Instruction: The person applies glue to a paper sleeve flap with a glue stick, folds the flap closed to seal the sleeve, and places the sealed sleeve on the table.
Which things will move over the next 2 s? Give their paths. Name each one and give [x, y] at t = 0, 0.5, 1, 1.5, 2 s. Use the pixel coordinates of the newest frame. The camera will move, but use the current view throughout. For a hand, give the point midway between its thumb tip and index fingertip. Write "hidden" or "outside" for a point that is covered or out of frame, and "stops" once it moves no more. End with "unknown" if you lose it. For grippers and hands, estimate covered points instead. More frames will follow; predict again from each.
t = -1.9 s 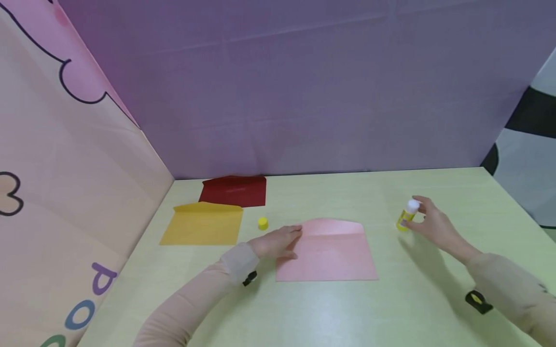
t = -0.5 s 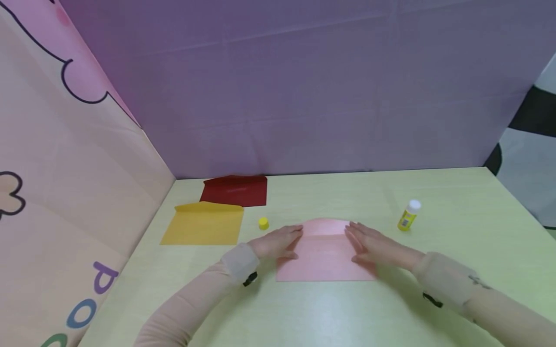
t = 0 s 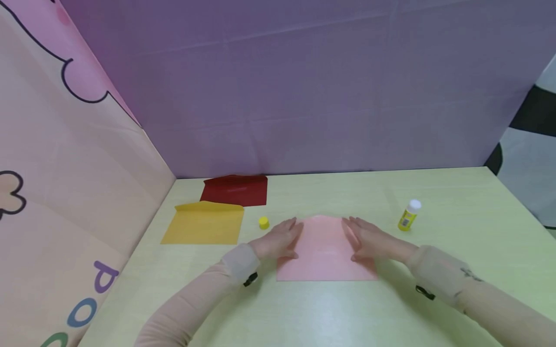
left hand: [303, 239] [303, 237] [303, 247] [302, 250] [304, 256]
right hand: [349, 238] [349, 238] [348, 248] stops

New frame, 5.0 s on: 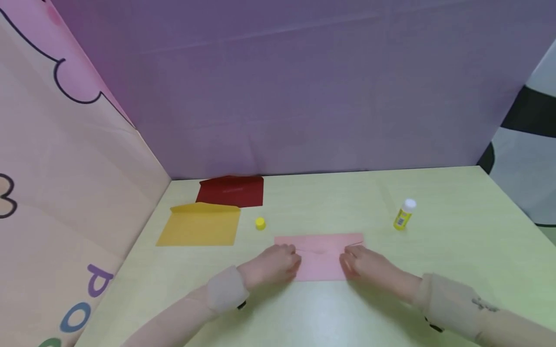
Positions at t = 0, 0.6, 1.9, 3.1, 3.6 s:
pink paper envelope: [321, 256] [322, 254] [324, 202] [322, 187] [322, 188]
left hand: [296, 268] [297, 274] [307, 215] [308, 200] [298, 196]
right hand: [349, 261] [356, 270] [346, 212] [341, 198] [337, 201]

